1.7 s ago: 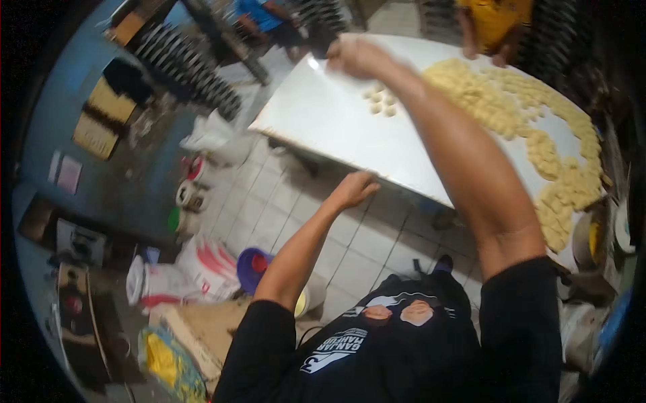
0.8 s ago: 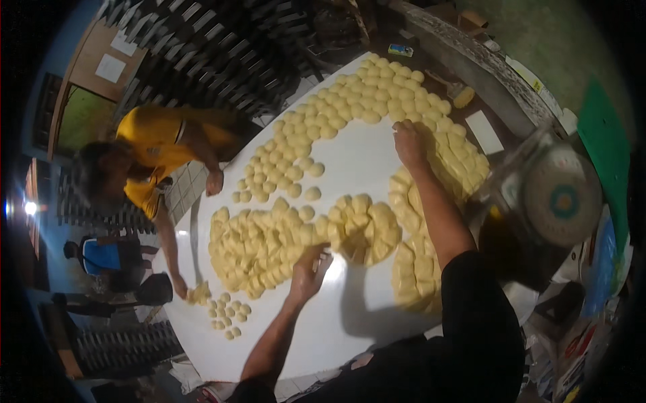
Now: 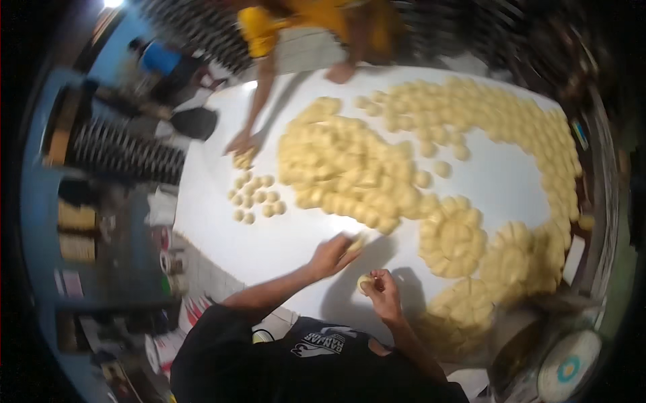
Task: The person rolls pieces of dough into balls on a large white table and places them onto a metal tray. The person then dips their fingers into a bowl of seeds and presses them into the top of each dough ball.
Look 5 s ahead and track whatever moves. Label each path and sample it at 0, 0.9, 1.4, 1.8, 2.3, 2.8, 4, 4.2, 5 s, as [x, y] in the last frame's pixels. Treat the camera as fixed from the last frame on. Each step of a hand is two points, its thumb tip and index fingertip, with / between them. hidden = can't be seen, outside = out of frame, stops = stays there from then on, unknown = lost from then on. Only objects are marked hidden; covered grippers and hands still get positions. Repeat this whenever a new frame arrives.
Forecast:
pale yellow dough ball: [365, 283] hidden hidden hidden hidden [342, 277] hidden hidden hidden
left hand: [357, 253]/[354, 240] [290, 297]/[288, 290] [314, 278]/[310, 277] [302, 284]/[298, 282] [298, 259]/[294, 259] [291, 282]/[286, 279] [280, 277]/[272, 260] [280, 276]/[271, 260] [279, 282]/[275, 266]
right hand: [363, 285]/[369, 278] [332, 301]/[335, 295] [316, 268]/[323, 266] [326, 282]/[329, 279] [330, 261]/[334, 261] [340, 285]/[337, 274] [301, 251]/[306, 247] [314, 262]/[320, 259] [224, 203]/[220, 191]

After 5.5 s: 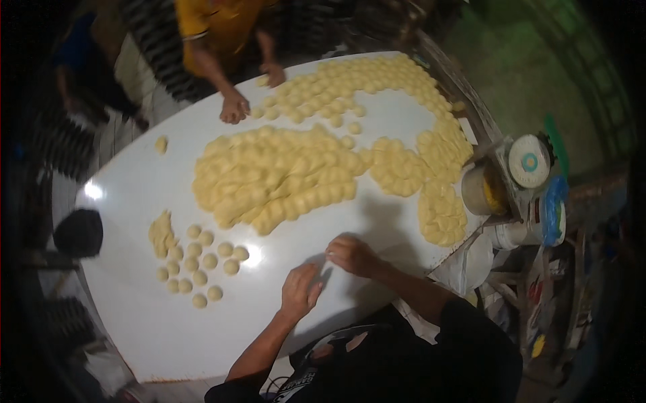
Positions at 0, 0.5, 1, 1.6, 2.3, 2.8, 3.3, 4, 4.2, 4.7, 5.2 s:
pale yellow dough ball: hidden hidden [428, 109] hidden hidden hidden hidden [321, 255] [302, 253] [306, 295] hidden
left hand: [319, 285]/[315, 269] [416, 121]/[416, 110] [416, 105]/[416, 98] [298, 280]/[291, 281] [297, 284]/[293, 286] [311, 307]/[306, 306] [295, 273]/[288, 276] [298, 294]/[291, 292] [289, 304]/[285, 299] [277, 324]/[261, 315] [260, 311]/[245, 304]
right hand: [330, 260]/[330, 252] [437, 120]/[439, 118] [430, 112]/[431, 109] [324, 274]/[322, 260] [320, 272]/[321, 267] [324, 277]/[327, 270] [298, 257]/[304, 251] [320, 263]/[315, 257] [304, 257]/[295, 241] [308, 301]/[301, 289] [274, 292]/[276, 286]

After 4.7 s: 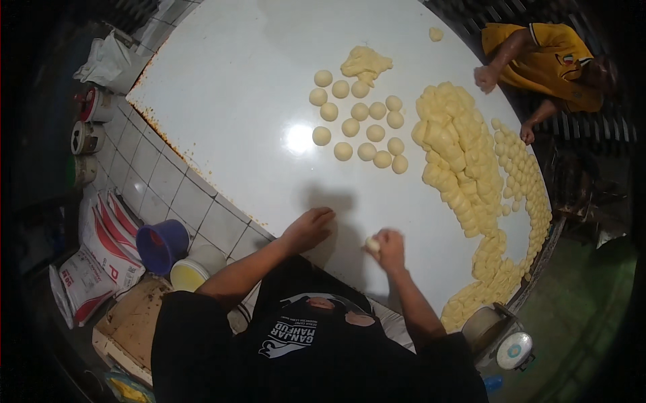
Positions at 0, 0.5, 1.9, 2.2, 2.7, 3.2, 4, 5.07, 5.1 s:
pale yellow dough ball: [371, 244] hidden hidden hidden [379, 144] [371, 227] hidden hidden hidden
pale yellow dough ball: hidden hidden hidden hidden [327, 192] [341, 202] hidden hidden hidden
left hand: [330, 233]/[335, 214] [344, 212]/[348, 195] [351, 212]/[347, 207] [336, 216]/[334, 212] [331, 198]/[333, 174] [347, 200]/[351, 195] [320, 228]/[322, 223] [280, 210]/[286, 194] [271, 211]/[275, 195]
right hand: [366, 248]/[374, 236] [361, 213]/[369, 212] [366, 219]/[376, 216] [391, 163]/[396, 156] [377, 142]/[382, 130] [366, 220]/[371, 221] [347, 232]/[355, 230] [342, 209]/[348, 210] [342, 214]/[346, 216]

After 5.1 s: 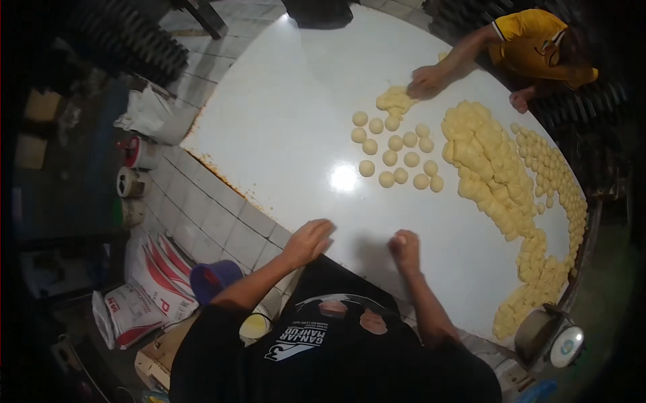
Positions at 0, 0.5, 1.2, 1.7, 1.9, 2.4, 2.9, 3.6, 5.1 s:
small clear plastic bag of seeds: hidden hidden outside outside outside outside outside [253, 62] [254, 59]
left hand: [329, 240]/[331, 225] [272, 263]/[269, 252] [196, 217]/[194, 208] [173, 196]/[173, 192] [174, 173]/[176, 170] [167, 141]/[168, 138] [180, 98]/[182, 96] [258, 64]/[266, 56] [258, 60]/[262, 54]
right hand: [391, 238]/[395, 239] [375, 195]/[387, 176] [256, 146]/[266, 129] [246, 27]/[248, 1] outside outside outside [266, 62]/[274, 53] [264, 55]/[268, 54]

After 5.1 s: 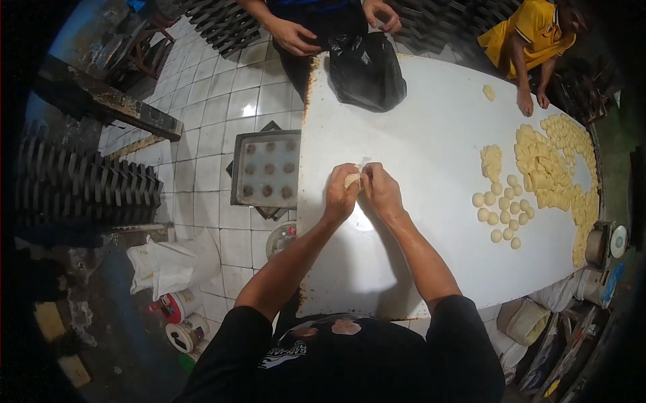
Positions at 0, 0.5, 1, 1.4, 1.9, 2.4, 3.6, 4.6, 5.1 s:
small clear plastic bag of seeds: [353, 183] [364, 199] [369, 198] [369, 199] [358, 189] [343, 172] stops
left hand: [355, 182]/[356, 172] [361, 181]/[361, 178] [368, 178]/[369, 175] [366, 174]/[366, 174] [351, 169]/[345, 162] [319, 184]/[312, 166] [388, 392]/[402, 378] unknown
right hand: [364, 174]/[369, 170] [374, 176]/[379, 167] [378, 176]/[382, 169] [375, 174]/[376, 164] [364, 157]/[368, 144] [369, 206]/[376, 187] [390, 367]/[387, 370] [413, 373]/[412, 374] [469, 360]/[466, 361]

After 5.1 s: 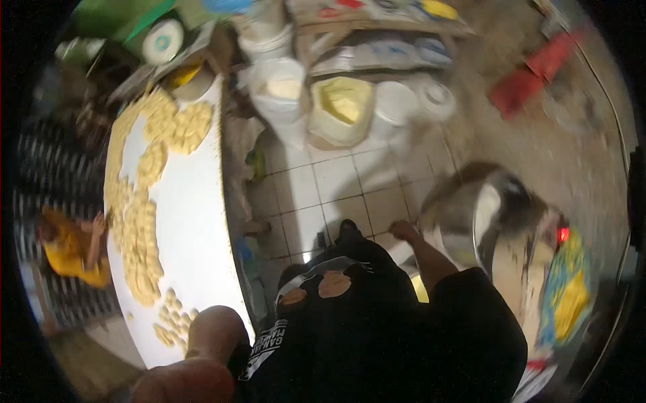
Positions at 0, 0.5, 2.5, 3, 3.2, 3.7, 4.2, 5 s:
right hand: [388, 229]/[392, 227] [261, 168]/[261, 166] [233, 250]/[219, 249] [240, 269]/[227, 276] [241, 280]/[230, 289] [239, 305]/[225, 307] [237, 287]/[221, 283] [227, 324]/[221, 327]

